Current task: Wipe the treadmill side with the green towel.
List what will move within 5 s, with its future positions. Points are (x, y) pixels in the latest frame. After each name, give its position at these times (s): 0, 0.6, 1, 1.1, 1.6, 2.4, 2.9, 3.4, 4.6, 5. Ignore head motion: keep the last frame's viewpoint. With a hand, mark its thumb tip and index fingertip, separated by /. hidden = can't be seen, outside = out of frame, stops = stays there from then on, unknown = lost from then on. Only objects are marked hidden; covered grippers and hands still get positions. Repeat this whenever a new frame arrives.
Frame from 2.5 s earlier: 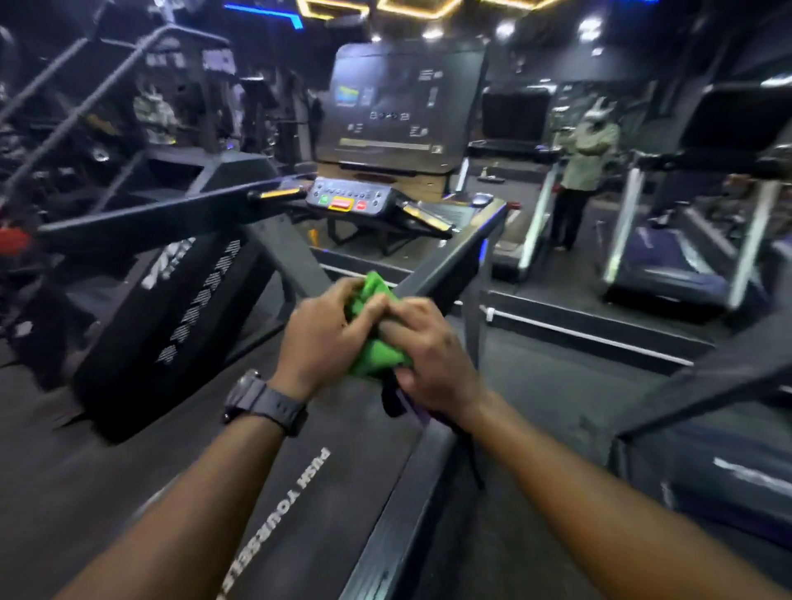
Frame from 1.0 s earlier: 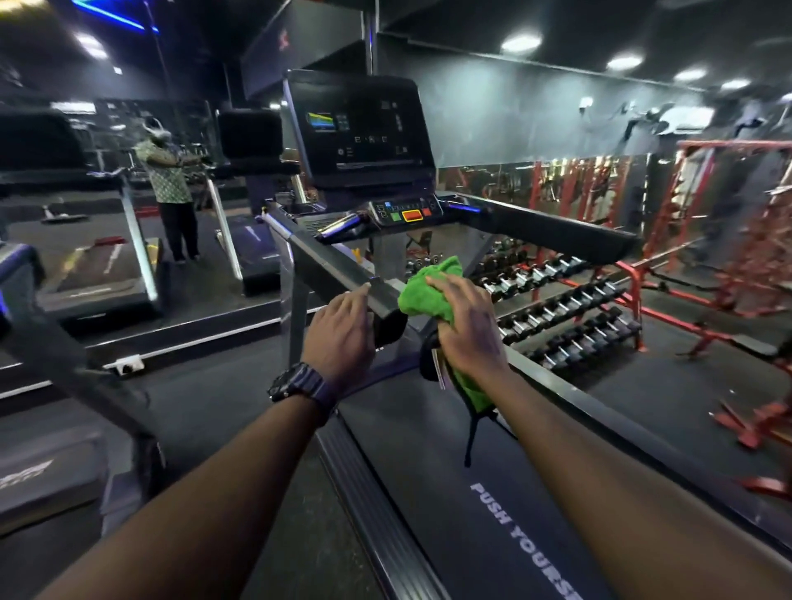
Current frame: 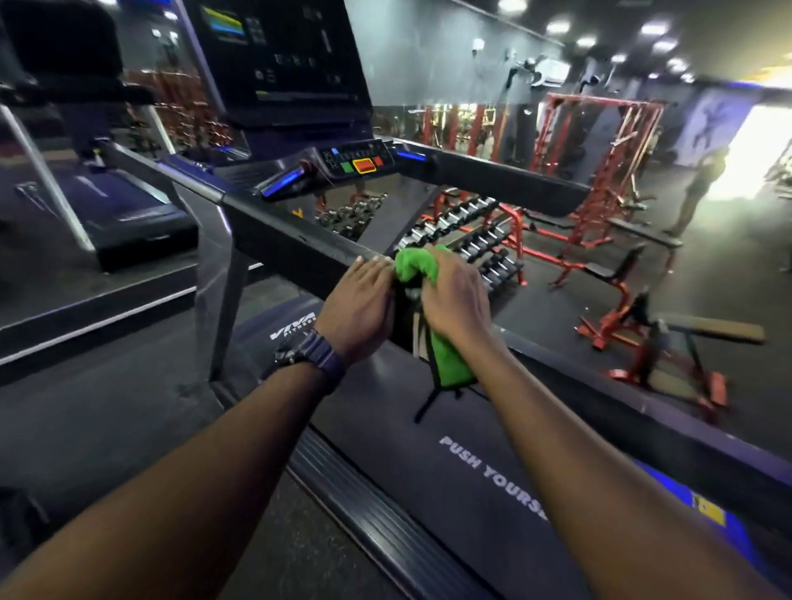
green towel: (433, 315) (420, 353) (416, 342) (420, 336) (407, 343) (424, 295) (397, 303) (381, 297) (328, 272) (328, 276)
left hand: (395, 298)/(397, 276) (429, 304)/(435, 280) (429, 299)/(436, 278) (427, 296)/(436, 277) (404, 290)/(415, 280) (374, 292)/(387, 284) (329, 256)/(346, 240) (321, 288)/(348, 252) (294, 269)/(319, 230) (281, 256)/(309, 221)
right hand: (434, 280)/(437, 248) (442, 306)/(425, 300) (439, 301)/(420, 294) (445, 294)/(427, 288) (427, 302)/(401, 297) (411, 305)/(421, 265) (394, 273)/(412, 266) (379, 265)/(401, 257) (326, 252)/(348, 238) (313, 239)/(349, 228)

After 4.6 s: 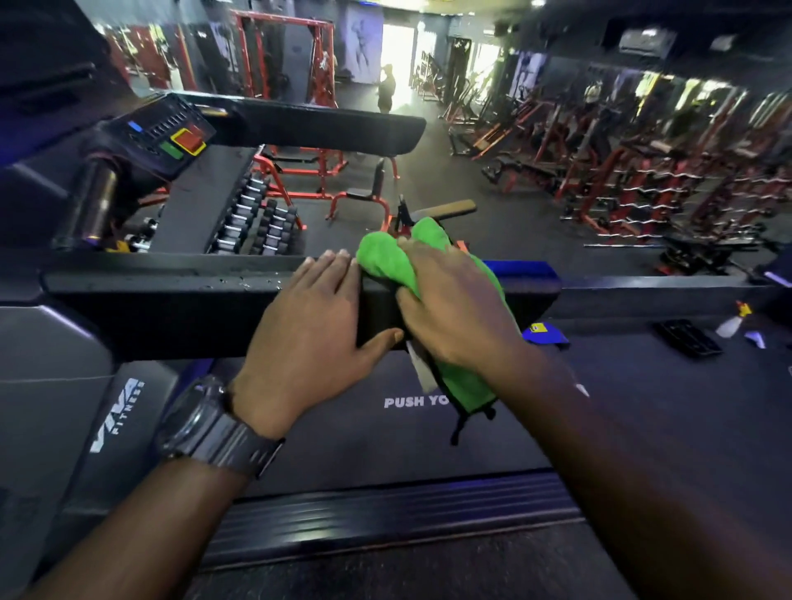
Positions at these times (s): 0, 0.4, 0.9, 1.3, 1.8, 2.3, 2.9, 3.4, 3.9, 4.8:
green towel: (427, 309) (444, 314) (442, 313) (427, 316) (408, 298) (393, 290) (340, 290) (368, 292) (346, 297) (240, 290)
left hand: (398, 330)/(347, 260) (372, 322)/(325, 253) (333, 338)/(259, 256) (334, 348)/(260, 253) (320, 365)/(263, 249) (301, 377)/(258, 256) (271, 364)/(220, 251) (249, 366)/(177, 253) (247, 362)/(154, 259) (208, 385)/(98, 264)
right hand: (421, 286)/(415, 255) (403, 276)/(403, 240) (414, 245)/(434, 234) (359, 285)/(400, 244) (390, 317)/(361, 231) (394, 335)/(361, 247) (326, 340)/(298, 250) (366, 327)/(323, 243) (300, 306)/(282, 231) (251, 332)/(179, 246)

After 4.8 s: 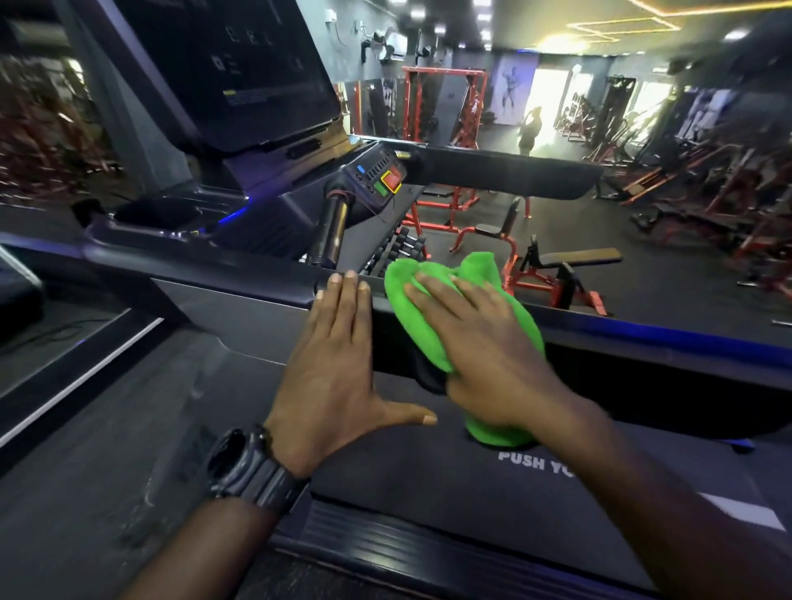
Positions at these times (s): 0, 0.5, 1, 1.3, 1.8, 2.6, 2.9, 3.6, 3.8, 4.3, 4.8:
green towel: (464, 328) (460, 334) (397, 312) (380, 319) (372, 332) (474, 340) (622, 385) (641, 391) (639, 373) (636, 394) (645, 396)
left hand: (430, 410)/(354, 286) (395, 366)/(330, 281) (392, 386)/(319, 282) (397, 402)/(301, 282) (398, 412)/(310, 288) (481, 408)/(413, 298) (545, 434)/(481, 316) (583, 444)/(536, 321) (602, 456)/(545, 321) (613, 456)/(544, 324) (565, 453)/(537, 319)
right hand: (465, 368)/(423, 281) (441, 338)/(421, 257) (380, 350)/(358, 274) (324, 316)/(338, 259) (346, 338)/(337, 261) (428, 343)/(436, 277) (579, 343)/(600, 305) (642, 341)/(646, 320) (612, 323)/(621, 308) (584, 386)/(615, 350) (622, 393)/(683, 362)

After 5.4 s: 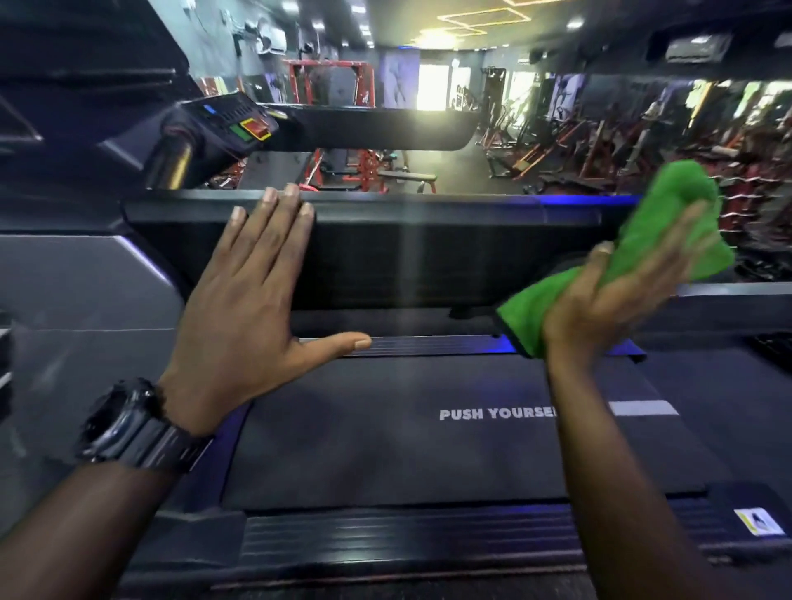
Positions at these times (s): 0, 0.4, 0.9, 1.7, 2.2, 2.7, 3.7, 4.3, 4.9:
green towel: (631, 254) (591, 252) (507, 239) (281, 262) (233, 240) (214, 229) (197, 241) (181, 155) (225, 131)
left hand: (374, 327)/(305, 204) (341, 339)/(260, 216) (316, 335)/(229, 214) (204, 283)/(137, 200) (124, 251)/(74, 182) (219, 226)/(107, 137) (162, 205)/(89, 142) (159, 100)/(121, 27) (187, 45)/outside
right hand: (568, 244)/(647, 202) (499, 262)/(519, 243) (457, 273)/(535, 207) (303, 281)/(263, 211) (203, 263)/(171, 186) (139, 161)/(197, 135) (185, 261)/(198, 121) (181, 29)/(162, 49) (250, 147)/(243, 90)

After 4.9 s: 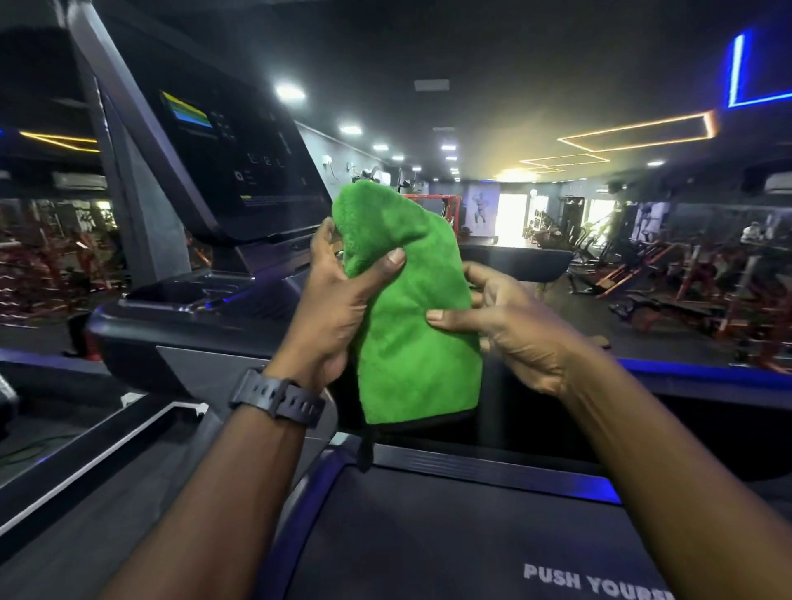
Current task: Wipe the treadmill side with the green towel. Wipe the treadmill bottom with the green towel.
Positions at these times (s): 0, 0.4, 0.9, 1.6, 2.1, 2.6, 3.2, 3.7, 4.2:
green towel: (411, 309) (443, 328) (455, 323) (419, 373) (381, 357) (379, 404) (497, 359) (551, 410) (785, 476)
left hand: (403, 263)/(365, 222) (431, 305)/(426, 272) (396, 335)/(423, 320) (412, 367)/(407, 317) (305, 340)/(316, 326) (299, 344)/(322, 330) (368, 350)/(384, 340) (496, 380)/(492, 359) (561, 415)/(540, 369)
right hand: (430, 325)/(424, 282) (465, 327)/(446, 285) (526, 260)/(469, 282) (428, 385)/(419, 287) (368, 393)/(348, 334) (385, 438)/(351, 416) (491, 403)/(471, 342) (564, 475)/(540, 437) (781, 539)/(787, 458)

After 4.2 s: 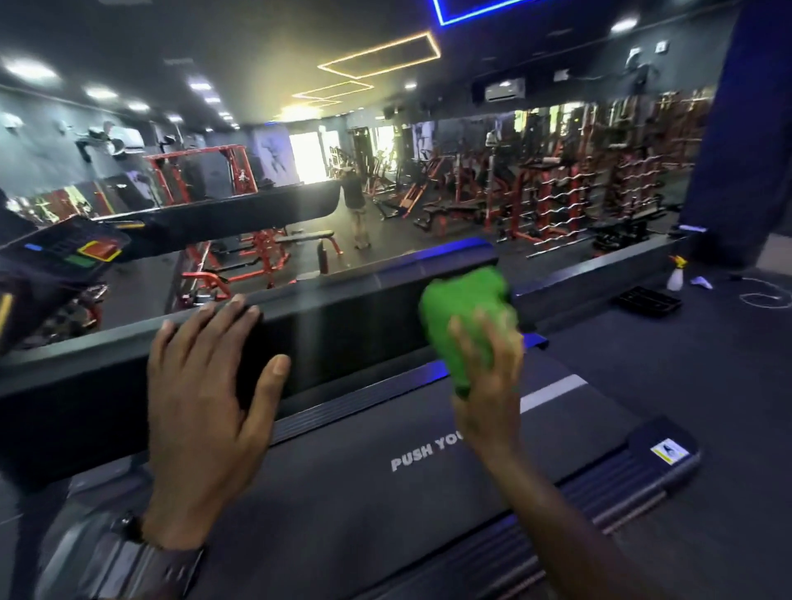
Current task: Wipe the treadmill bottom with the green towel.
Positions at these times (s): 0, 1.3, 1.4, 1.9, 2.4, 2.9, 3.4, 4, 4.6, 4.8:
green towel: (468, 319) (126, 306) (155, 297) (350, 269) (504, 300) (129, 476) (130, 488) (111, 498) (220, 458) (360, 396)
left hand: (273, 353)/(255, 312) outside outside (220, 341)/(215, 323) (236, 346)/(255, 316) (28, 386)/(61, 353) outside outside (158, 367)/(151, 329) (183, 358)/(180, 322)
right hand: (479, 364)/(461, 307) (196, 304)/(130, 274) (191, 298)/(150, 271) (421, 308)/(364, 251) (482, 333)/(532, 278) (117, 481)/(122, 447) (132, 491)/(134, 453) (120, 493)/(115, 468) (225, 458)/(218, 441) (328, 406)/(332, 380)

